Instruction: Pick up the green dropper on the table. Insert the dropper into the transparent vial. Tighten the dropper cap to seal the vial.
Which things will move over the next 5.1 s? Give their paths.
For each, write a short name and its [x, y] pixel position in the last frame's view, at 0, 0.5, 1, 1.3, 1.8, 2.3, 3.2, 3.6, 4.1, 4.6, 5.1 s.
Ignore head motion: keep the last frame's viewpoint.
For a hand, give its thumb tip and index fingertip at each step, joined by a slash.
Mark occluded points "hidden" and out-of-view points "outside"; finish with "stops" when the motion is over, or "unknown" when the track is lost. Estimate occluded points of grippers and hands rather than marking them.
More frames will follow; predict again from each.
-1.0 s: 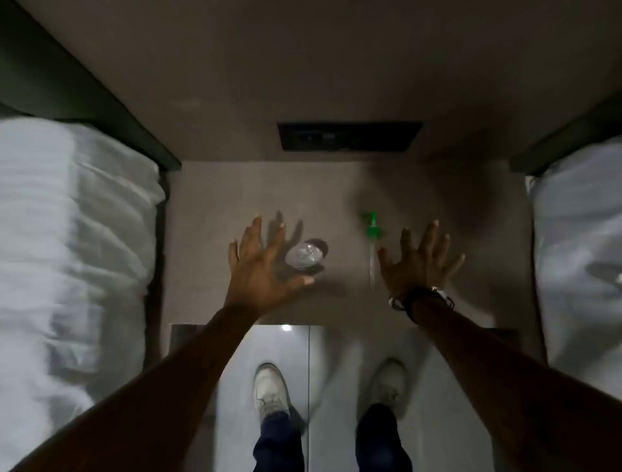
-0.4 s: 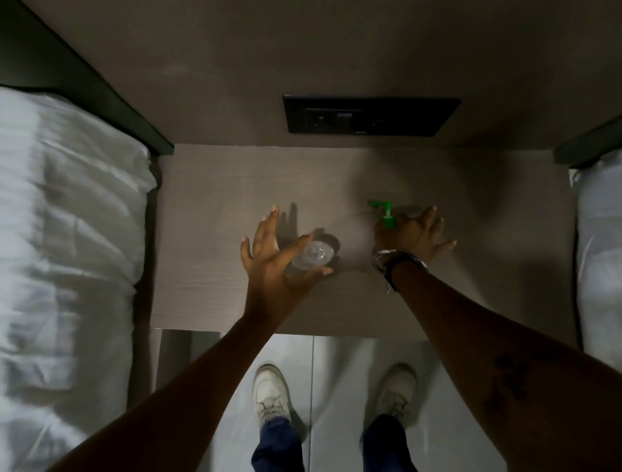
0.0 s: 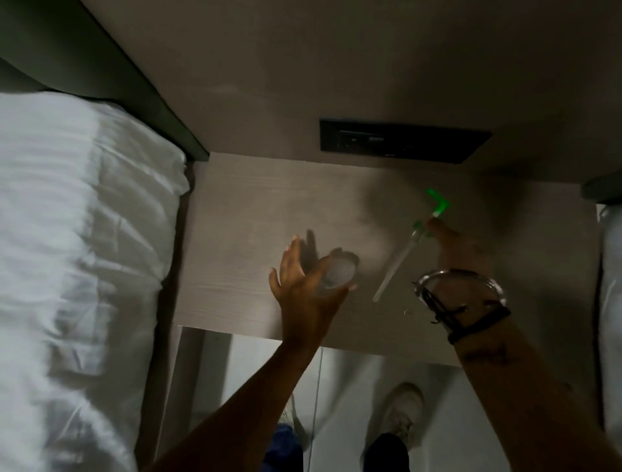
green pump dropper with clear tube: [404, 232] [388, 208] [339, 270] [330, 281] [340, 271] [341, 273] [345, 272] [346, 270] [348, 271] stops
left hand: [354, 280]/[335, 259] [354, 287]/[337, 261] [351, 283]/[335, 265] [345, 287]/[332, 274] [346, 281]/[336, 272] [342, 278]/[335, 258] [347, 282]/[344, 259] [342, 273]/[345, 262] [353, 283]/[349, 263] [350, 287]/[349, 258] [352, 291]/[349, 262]

